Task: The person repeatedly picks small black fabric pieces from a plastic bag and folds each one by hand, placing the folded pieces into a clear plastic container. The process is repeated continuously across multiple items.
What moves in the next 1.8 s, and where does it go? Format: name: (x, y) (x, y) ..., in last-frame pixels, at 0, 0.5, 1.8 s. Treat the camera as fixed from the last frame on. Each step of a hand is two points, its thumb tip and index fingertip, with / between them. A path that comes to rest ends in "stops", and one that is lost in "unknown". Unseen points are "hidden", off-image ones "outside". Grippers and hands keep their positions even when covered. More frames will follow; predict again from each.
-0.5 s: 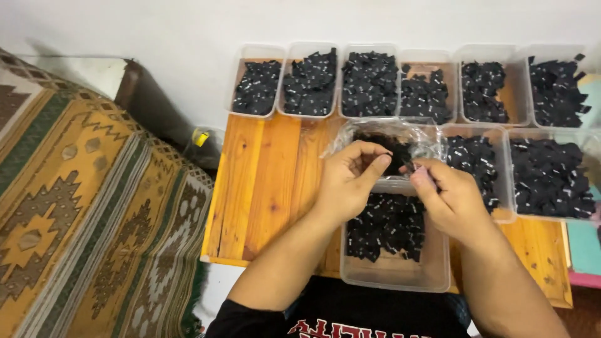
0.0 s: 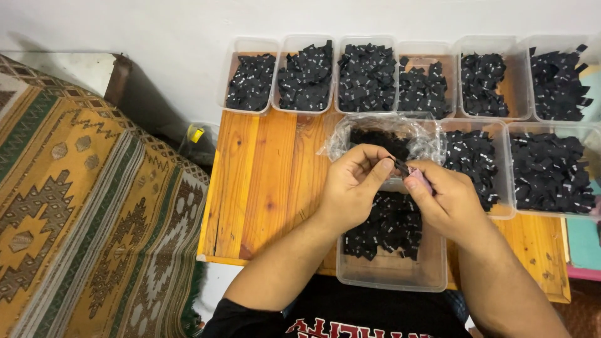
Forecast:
pink-handled thread snips: (416, 176) (417, 176) (450, 173)
left hand: (391, 158)/(393, 157) (391, 158)/(393, 156) (281, 108)/(279, 100)
right hand: (410, 179)/(403, 174) (411, 177)/(403, 176) (450, 182)/(453, 168)

